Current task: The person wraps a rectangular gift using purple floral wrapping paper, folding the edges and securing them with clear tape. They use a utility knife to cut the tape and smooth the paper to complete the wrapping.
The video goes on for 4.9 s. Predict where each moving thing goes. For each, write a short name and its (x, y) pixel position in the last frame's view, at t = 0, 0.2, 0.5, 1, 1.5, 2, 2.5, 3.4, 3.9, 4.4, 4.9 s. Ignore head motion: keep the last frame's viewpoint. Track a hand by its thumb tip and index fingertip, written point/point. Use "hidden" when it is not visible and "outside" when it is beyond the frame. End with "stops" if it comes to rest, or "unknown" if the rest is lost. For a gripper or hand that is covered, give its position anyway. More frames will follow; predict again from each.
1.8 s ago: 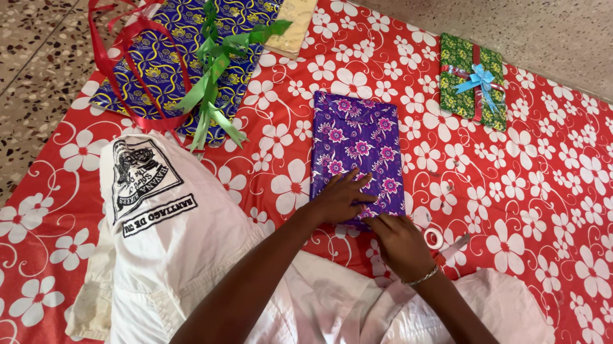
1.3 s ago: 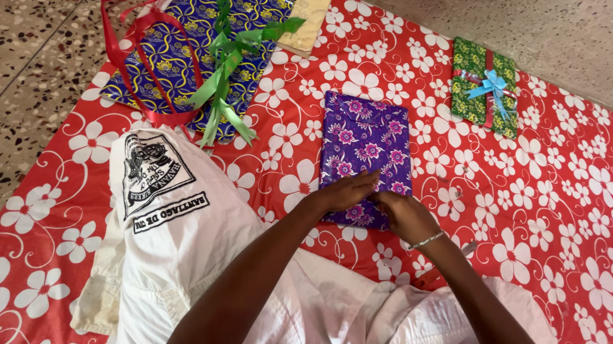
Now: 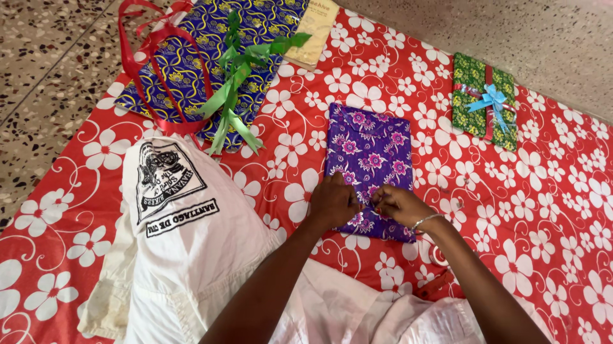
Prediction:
left hand: (362, 210)/(350, 207) (364, 208)/(350, 207) (365, 208)/(351, 208) (350, 199)/(356, 170) (342, 208)/(359, 186) (326, 216)/(357, 188) (327, 218)/(356, 190) (359, 207)/(353, 187) (357, 205)/(354, 186) (356, 203)/(352, 187) (374, 239)/(371, 206)
right hand: (380, 208)/(374, 201) (382, 214)/(379, 214) (381, 210)/(380, 213) (379, 210)/(379, 212) (379, 213)/(379, 213) (381, 214)/(377, 212) (378, 213)/(381, 210) (377, 213)/(378, 207) (400, 184)/(415, 172) (363, 235)/(375, 209) (376, 238)/(374, 209)

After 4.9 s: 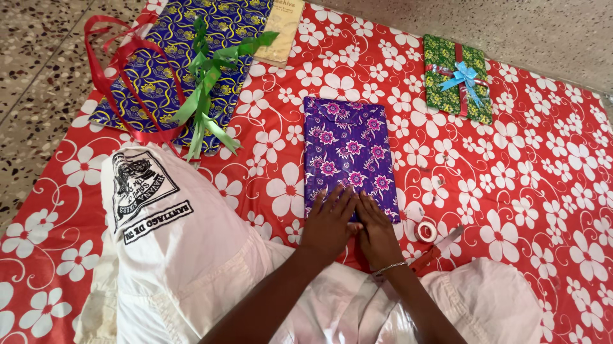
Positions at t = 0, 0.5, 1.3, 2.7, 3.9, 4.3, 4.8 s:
left hand: (360, 225)/(354, 193) (357, 226)/(356, 195) (344, 212)/(344, 195) (363, 224)/(354, 194) stops
right hand: (361, 224)/(357, 196) (395, 215)/(400, 190) (372, 227)/(372, 201) (456, 208)/(455, 202) (453, 185)/(455, 178) (454, 184)/(454, 181) (417, 190)/(416, 188)

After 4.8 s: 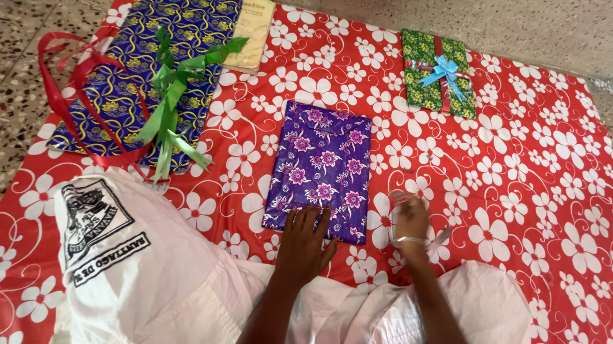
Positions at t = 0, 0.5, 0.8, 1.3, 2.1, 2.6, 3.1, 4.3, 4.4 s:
right hand: (393, 196)/(393, 194) (344, 211)/(343, 206) (337, 207)/(335, 204) (333, 204)/(332, 201) (336, 205)/(336, 203) (335, 206)/(334, 205) (337, 209)/(342, 193) (349, 197)/(356, 192) (362, 210)/(368, 205)

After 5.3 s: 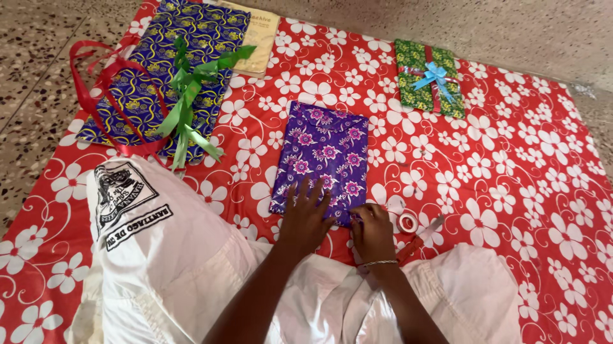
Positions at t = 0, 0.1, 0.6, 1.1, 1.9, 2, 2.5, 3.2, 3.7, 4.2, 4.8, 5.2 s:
purple floral wrapped gift: (323, 163) (322, 164) (322, 163) (326, 162) (321, 161) (323, 160) (328, 159) (328, 159) (350, 168) (351, 169) stops
left hand: (338, 220)/(330, 192) (334, 215)/(327, 193) (322, 201)/(313, 173) (318, 200)/(310, 172) (324, 203)/(314, 175) (325, 204)/(316, 177) (346, 215)/(335, 188) (295, 171)/(273, 163) (307, 173)/(298, 167) (308, 176)/(300, 173) (299, 175)/(296, 177) (300, 175)/(297, 176)
right hand: (355, 221)/(353, 212) (354, 222)/(353, 211) (350, 221)/(341, 195) (338, 208)/(331, 193) (340, 217)/(330, 196) (348, 216)/(334, 194) (370, 212)/(365, 193) (374, 211)/(377, 192) (385, 216)/(394, 199) (389, 210)/(404, 197) (391, 200)/(385, 195) (384, 207)/(385, 190)

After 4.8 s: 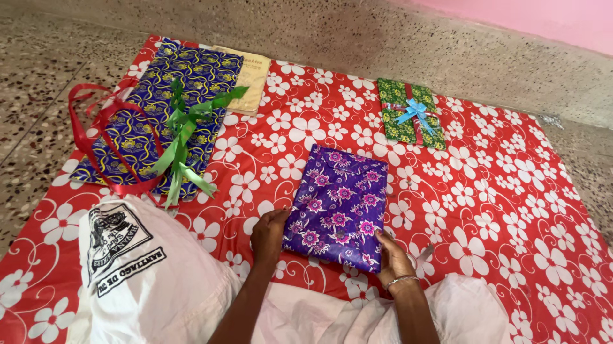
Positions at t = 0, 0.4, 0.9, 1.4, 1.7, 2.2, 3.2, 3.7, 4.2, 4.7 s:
purple floral wrapped gift: (338, 207) (342, 206) (342, 194) (348, 193) (332, 213) (327, 222) (324, 226) (324, 222) stops
small roll of clear tape: (399, 254) (399, 254) (399, 254) (399, 254) (399, 254) (399, 254) (399, 254) (369, 248) (338, 242) (339, 243)
left hand: (286, 212)/(283, 213) (287, 212)/(284, 213) (280, 207)/(283, 205) (293, 203)/(299, 214) (297, 217)/(292, 220) (299, 232)/(283, 235) (311, 191)/(311, 165) (328, 224)/(318, 199) (336, 243)/(336, 231) (333, 253)/(332, 238)
right hand: (379, 234)/(373, 228) (373, 241)/(373, 223) (375, 242)/(377, 221) (378, 242)/(379, 217) (369, 238)/(369, 219) (362, 236)/(361, 223) (373, 230)/(372, 221) (398, 254)/(401, 240) (355, 250)/(356, 234) (355, 250)/(358, 232)

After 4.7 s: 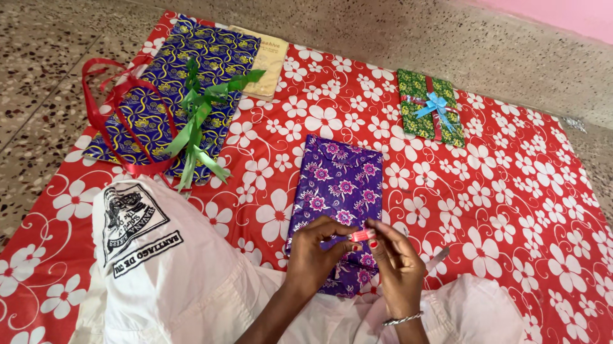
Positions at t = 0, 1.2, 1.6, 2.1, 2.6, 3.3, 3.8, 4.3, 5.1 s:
small roll of clear tape: (361, 235) (353, 250) (335, 263) (328, 253) (342, 253) (346, 250) hidden hidden (340, 270)
red-handled knife: (435, 260) (435, 260) (435, 260) (416, 244) (353, 243) (354, 249) (351, 250) (354, 248) (346, 247)
left hand: (354, 245)/(354, 230) (352, 255)/(347, 243) (339, 248)/(337, 253) (328, 234)/(332, 242) (342, 238)/(343, 239) (345, 252)/(348, 255) (348, 252)/(348, 253) (351, 251)/(352, 238) (338, 252)/(337, 246)
right hand: (375, 243)/(378, 225) (366, 246)/(362, 235) (376, 253)/(375, 235) (407, 253)/(417, 250) (360, 250)/(353, 241) (357, 252)/(348, 258) (357, 251)/(346, 256) (361, 247)/(354, 262) (355, 247)/(351, 263)

